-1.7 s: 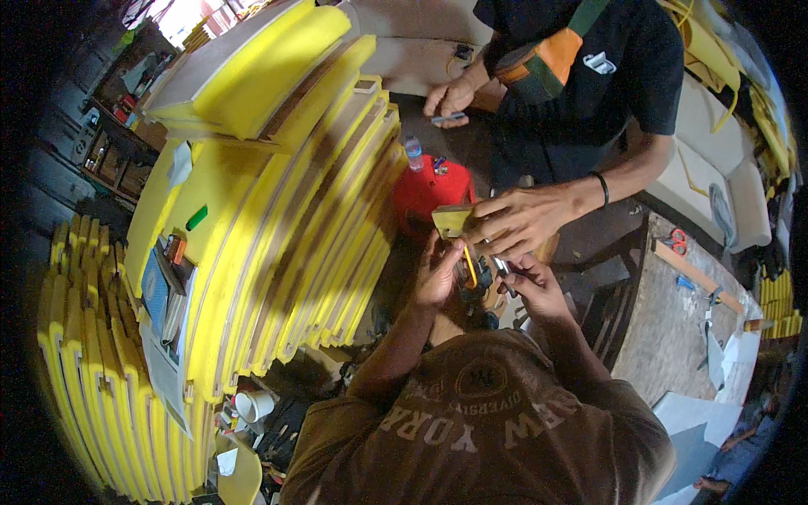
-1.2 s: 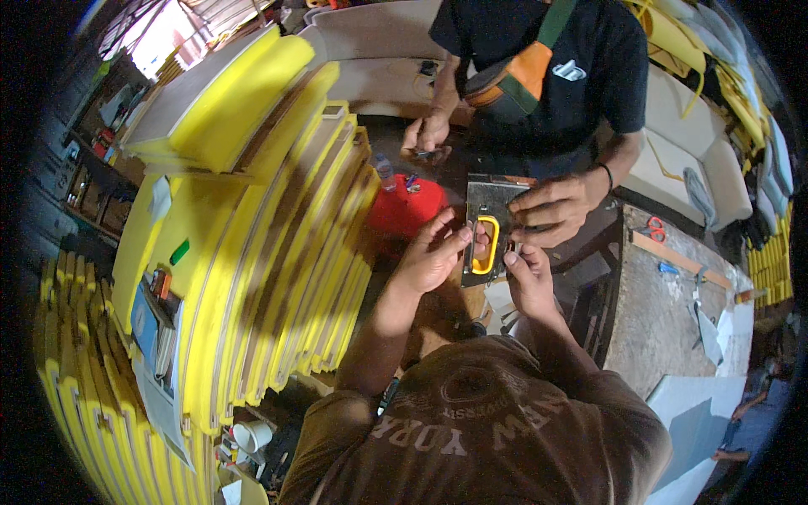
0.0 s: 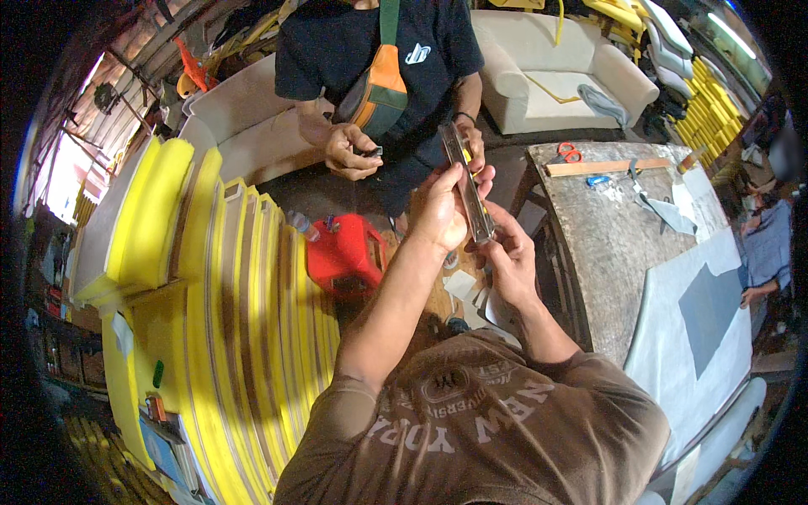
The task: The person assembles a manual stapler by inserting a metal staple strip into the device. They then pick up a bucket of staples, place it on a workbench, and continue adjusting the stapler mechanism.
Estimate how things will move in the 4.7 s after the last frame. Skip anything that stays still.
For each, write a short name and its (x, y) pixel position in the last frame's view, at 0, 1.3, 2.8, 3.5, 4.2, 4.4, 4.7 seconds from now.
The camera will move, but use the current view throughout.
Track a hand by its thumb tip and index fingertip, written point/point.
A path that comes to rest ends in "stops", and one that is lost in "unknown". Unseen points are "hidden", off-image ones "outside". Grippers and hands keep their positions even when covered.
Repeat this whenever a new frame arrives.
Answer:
metal staple gun with yellow grip: (466, 181) (462, 202) (450, 221) (451, 220) (430, 217) (417, 217) (404, 224)
left hand: (456, 161)/(475, 160) (450, 189)/(465, 185) (429, 200)/(450, 199) (444, 211)/(453, 205) (438, 246)/(439, 223) (420, 241)/(423, 219) (409, 247)/(407, 227)
right hand: (485, 240)/(484, 205) (499, 261)/(501, 271) (496, 310)/(500, 315) (501, 280)/(500, 284) (469, 204)/(451, 202) (456, 205)/(434, 199) (444, 218)/(434, 225)

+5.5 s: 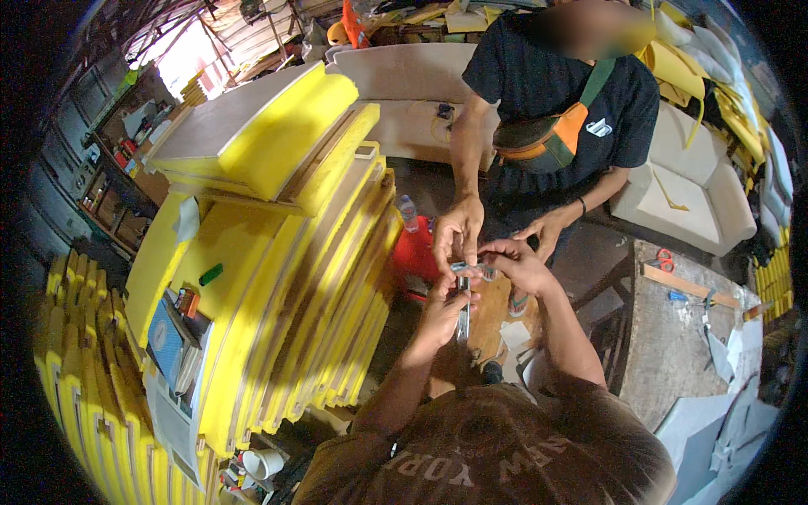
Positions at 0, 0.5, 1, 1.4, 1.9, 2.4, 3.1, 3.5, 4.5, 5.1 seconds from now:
metal staple gun with yellow grip: (463, 293) (473, 298) (485, 305) (474, 309) (466, 309) (462, 295) (442, 327) (459, 317) (508, 235) (505, 197)
metal staple strip: (470, 269) (475, 304) (464, 315) hidden hidden hidden hidden hidden hidden hidden
left hand: (469, 291)/(466, 273) (469, 294)/(470, 279) (475, 311)/(485, 294) (465, 315)/(477, 299) (452, 307)/(468, 293) (454, 283)/(464, 274) (444, 333)/(453, 324) (451, 320)/(460, 316) (503, 243)/(499, 239) (499, 203)/(506, 206)
right hand: (490, 260)/(478, 251) (499, 320)/(506, 314) (491, 325)/(505, 319) (488, 325)/(500, 322) (504, 348)/(507, 345) (504, 343)/(504, 348) (456, 310)/(456, 314) (458, 311)/(456, 314) (510, 235)/(509, 243) (510, 181)/(508, 187)

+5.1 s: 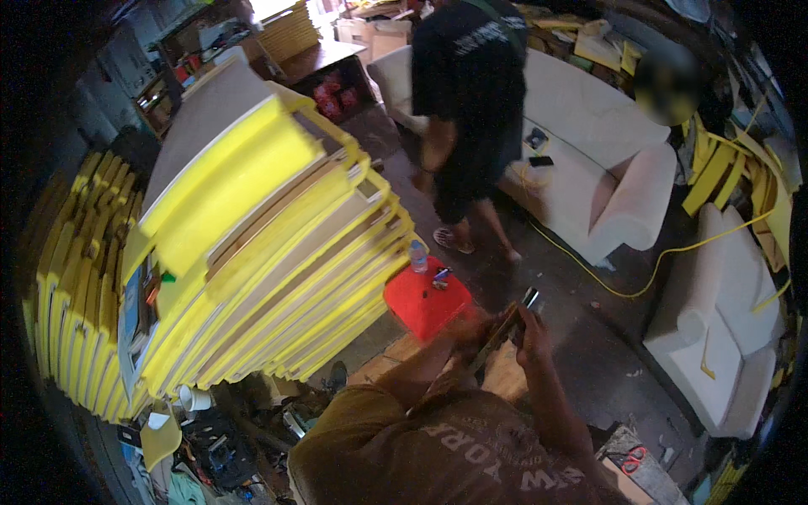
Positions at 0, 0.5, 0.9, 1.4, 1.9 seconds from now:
metal staple gun with yellow grip: (511, 318) (545, 236) (536, 174) (510, 149) (453, 122)
left hand: (503, 318)/(511, 323) (541, 242)/(531, 234) (545, 178)/(533, 171) (521, 142)/(507, 148) (458, 117)/(452, 128)
right hand: (525, 308)/(520, 312) (570, 228)/(552, 228) (554, 177)/(541, 177) (521, 154)/(512, 157) (466, 122)/(464, 126)

